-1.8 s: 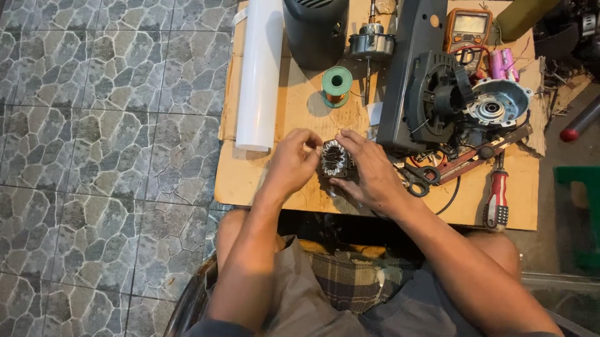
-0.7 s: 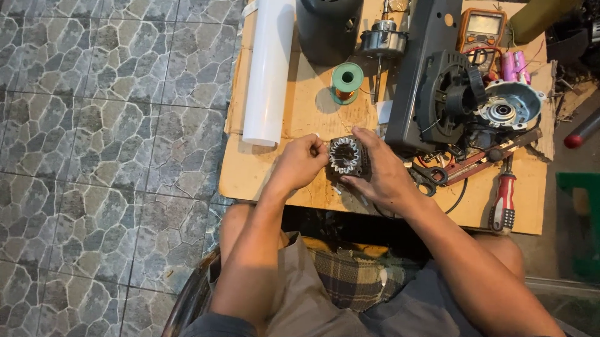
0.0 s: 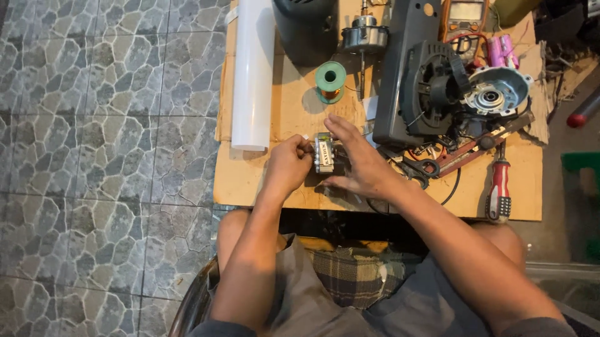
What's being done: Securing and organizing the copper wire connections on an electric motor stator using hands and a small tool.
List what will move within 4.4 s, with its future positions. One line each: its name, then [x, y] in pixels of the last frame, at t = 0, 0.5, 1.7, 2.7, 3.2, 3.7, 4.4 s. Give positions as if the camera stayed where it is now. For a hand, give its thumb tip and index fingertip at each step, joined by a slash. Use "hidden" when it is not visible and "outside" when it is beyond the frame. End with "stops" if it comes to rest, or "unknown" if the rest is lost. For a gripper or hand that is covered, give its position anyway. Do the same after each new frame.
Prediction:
small white insulation strip: [306, 138] [306, 137] [307, 136] [306, 139] [303, 139] [304, 136] [337, 136]
left hand: [309, 159]/[312, 154] [306, 157]/[310, 152] [306, 158]/[312, 151] [302, 160]/[307, 157] [302, 156]/[305, 154] [299, 143]/[298, 141] [334, 146]/[338, 142]
right hand: [325, 180]/[323, 119] [354, 152]/[341, 136] [350, 153]/[340, 141] [346, 158]/[346, 161] [345, 156]/[344, 162] [342, 157]/[345, 162] [342, 156]/[341, 138]

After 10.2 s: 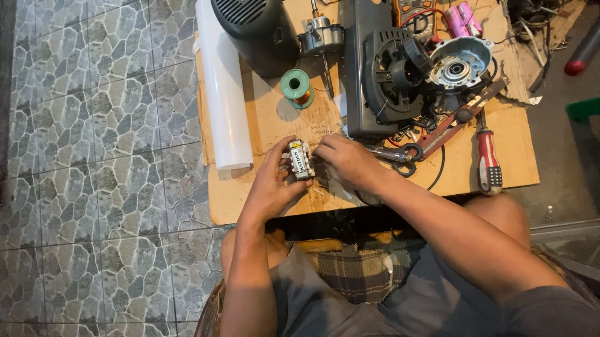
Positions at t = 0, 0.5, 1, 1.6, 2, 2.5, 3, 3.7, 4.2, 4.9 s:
motor stator with copper windings: [300, 160] [300, 160] [300, 160] [300, 160] [299, 164] [293, 166] [293, 166] [282, 164] [285, 154] [292, 157]
slim chrome hand tool: [383, 153] [383, 153] [383, 153] [383, 153] [383, 153] [349, 153] [423, 145] [426, 139] stops
left hand: [310, 186]/[292, 136] [310, 186]/[293, 136] [310, 186]/[292, 137] [308, 185]/[291, 136] [317, 190]/[291, 135] [312, 192]/[276, 141] [303, 193]/[282, 136] [296, 187]/[279, 144] [288, 157]/[281, 132] [299, 167]/[279, 148]
right hand: [324, 159]/[322, 156] [323, 159]/[322, 154] [322, 162]/[322, 161] [323, 169]/[324, 170] [327, 158]/[320, 157] [366, 166]/[355, 155] [414, 160]/[414, 147] [340, 179]/[332, 167] [310, 168]/[306, 161] [313, 172]/[311, 170]

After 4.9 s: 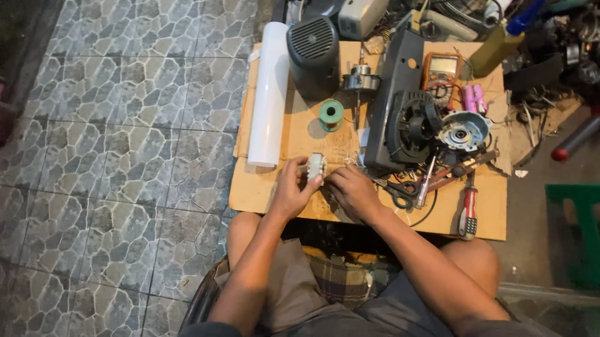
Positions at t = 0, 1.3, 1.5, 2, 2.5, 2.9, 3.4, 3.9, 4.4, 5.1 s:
slim chrome hand tool: [426, 183] [426, 183] [426, 183] [426, 183] [426, 183] [426, 183] [431, 180] [444, 179] [349, 184] [342, 178]
left hand: [322, 178]/[308, 159] [326, 182]/[312, 181] [325, 182]/[313, 180] [324, 184]/[312, 176] [326, 184]/[312, 169] [300, 177]/[307, 167] [303, 176]/[310, 168] [298, 178]/[307, 174] [303, 176]/[311, 171] [303, 175]/[310, 171]
right hand: [329, 185]/[328, 183] [338, 189]/[337, 188] [338, 188]/[335, 185] [337, 186]/[328, 179] [337, 185]/[330, 180] [376, 198]/[374, 195] [425, 189]/[434, 177] [442, 201]/[450, 179] [362, 192]/[363, 189] [351, 183]/[343, 175]

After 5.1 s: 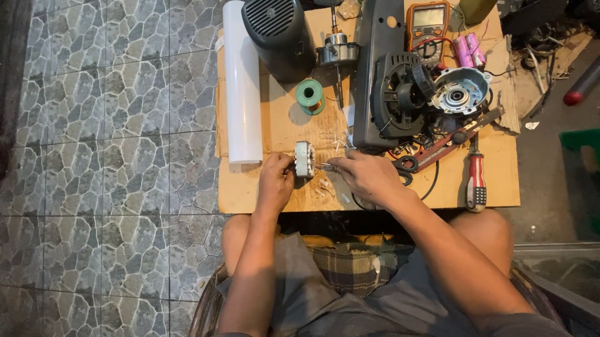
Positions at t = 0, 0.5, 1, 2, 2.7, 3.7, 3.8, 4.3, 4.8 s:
slim chrome hand tool: [330, 167] [328, 168] [328, 168] [325, 166] [330, 155] [365, 170] [365, 170] [324, 148] [325, 162]
right hand: [341, 170]/[332, 163] [337, 170]/[332, 168] [338, 169]/[333, 169] [336, 168]/[331, 168] [346, 168]/[342, 162] [322, 178]/[320, 172] [322, 178]/[322, 171] [342, 164]/[338, 160] [342, 172]/[335, 164]

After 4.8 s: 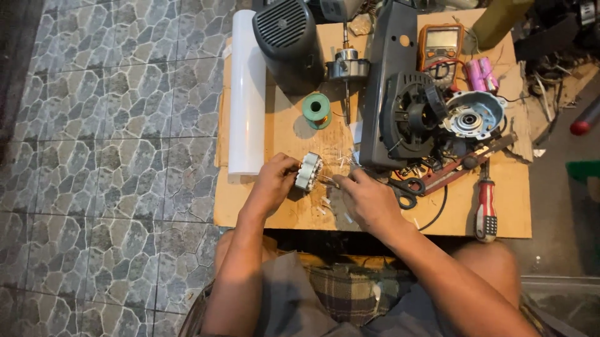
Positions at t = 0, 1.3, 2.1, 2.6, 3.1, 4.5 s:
left hand: [294, 173]/[300, 171] [296, 173]/[304, 170] [293, 182]/[304, 178] [299, 185]/[303, 178] [296, 184]/[302, 181] [277, 180]/[278, 179]
right hand: [346, 191]/[338, 183] [336, 194]/[335, 189] [320, 195]/[321, 182] [317, 193]/[322, 185] [317, 191]/[321, 186] [341, 188]/[334, 179]

